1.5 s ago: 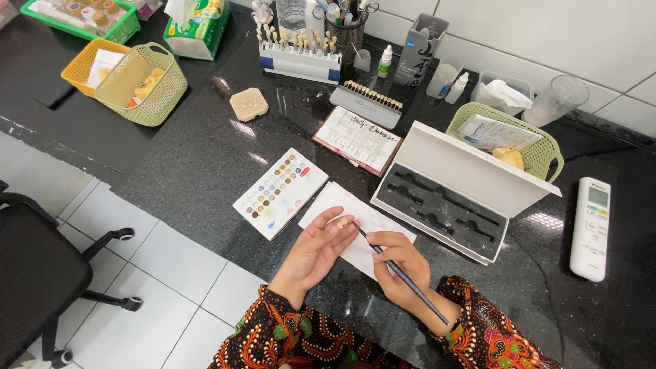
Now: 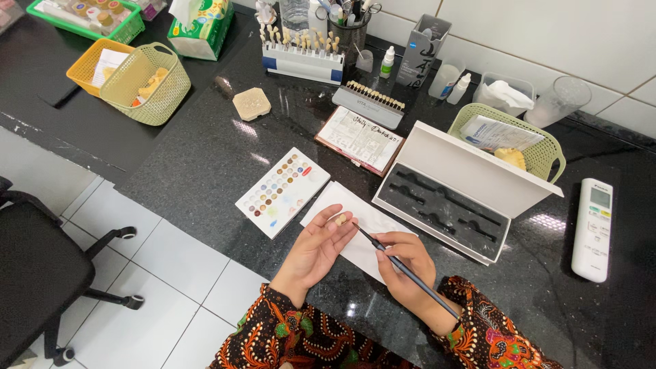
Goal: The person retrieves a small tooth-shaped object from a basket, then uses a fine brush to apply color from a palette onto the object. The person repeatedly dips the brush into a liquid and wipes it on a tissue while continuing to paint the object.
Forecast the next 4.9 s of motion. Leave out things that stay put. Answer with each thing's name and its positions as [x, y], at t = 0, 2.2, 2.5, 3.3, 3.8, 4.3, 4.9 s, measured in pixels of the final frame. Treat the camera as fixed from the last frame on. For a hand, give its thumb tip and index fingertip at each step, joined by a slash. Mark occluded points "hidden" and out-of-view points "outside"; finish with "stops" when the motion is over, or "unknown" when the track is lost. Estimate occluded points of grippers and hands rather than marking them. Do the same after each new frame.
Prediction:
small ivory tooth-shaped piece: [340, 219] [354, 202] [372, 195] [380, 208] [381, 213] [374, 202] [368, 196]
fine black paintbrush: [406, 271] hidden [444, 245] [438, 273] [440, 269] [450, 260] [644, 96]
left hand: [334, 224]/[341, 208] [335, 208]/[342, 193] [363, 200]/[370, 185] [372, 210]/[377, 204] [374, 216]/[379, 206] [366, 204]/[371, 194] [361, 197]/[365, 187]
right hand: [379, 254]/[388, 249] [354, 207]/[355, 202] [429, 234]/[428, 229] [412, 252]/[418, 243] [415, 250]/[421, 242] [422, 236]/[428, 229] outside

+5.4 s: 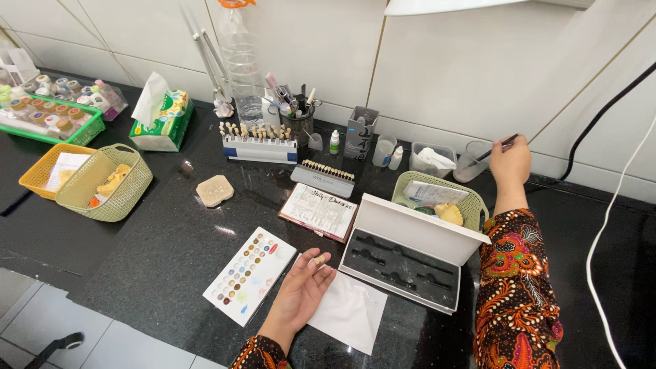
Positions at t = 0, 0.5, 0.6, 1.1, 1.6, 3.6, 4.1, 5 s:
small ivory tooth-shaped piece: [319, 261] [316, 258] [315, 258] [311, 256] [298, 249] hidden hidden hidden
fine black paintbrush: [493, 151] [516, 144] [535, 144] [532, 195] [376, 303] [368, 317] [368, 316] [374, 314]
left hand: [313, 262]/[317, 251] [309, 262]/[314, 250] [309, 262]/[313, 249] [305, 261]/[308, 248] [292, 255]/[295, 243] unknown
right hand: [496, 142]/[504, 143] [535, 131]/[538, 139] [559, 133]/[557, 141] [568, 204]/[556, 205] [398, 316]/[398, 305] [380, 332]/[382, 322] [381, 332]/[384, 322] [387, 327]/[391, 318]

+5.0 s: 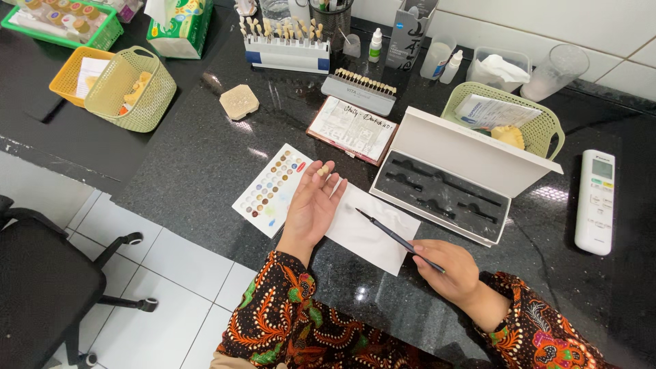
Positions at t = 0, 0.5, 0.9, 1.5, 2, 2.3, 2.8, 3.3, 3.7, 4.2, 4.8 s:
small ivory tooth-shaped piece: hidden [324, 171] [324, 171] [324, 172] [325, 171] [328, 172] [348, 183] [339, 199] [332, 211] stops
fine black paintbrush: [401, 241] [397, 236] [398, 236] [399, 237] [399, 239] [400, 231] [436, 215] [409, 185] [394, 208] [397, 232] [401, 235]
right hand: [414, 254]/[419, 246] [411, 250]/[415, 242] [412, 251]/[417, 244] [415, 251]/[419, 244] [417, 252]/[420, 245] [423, 252]/[425, 246] [474, 230]/[467, 218] [416, 185]/[413, 175] [385, 211]/[400, 203] [374, 228]/[382, 221] [373, 228]/[383, 222]

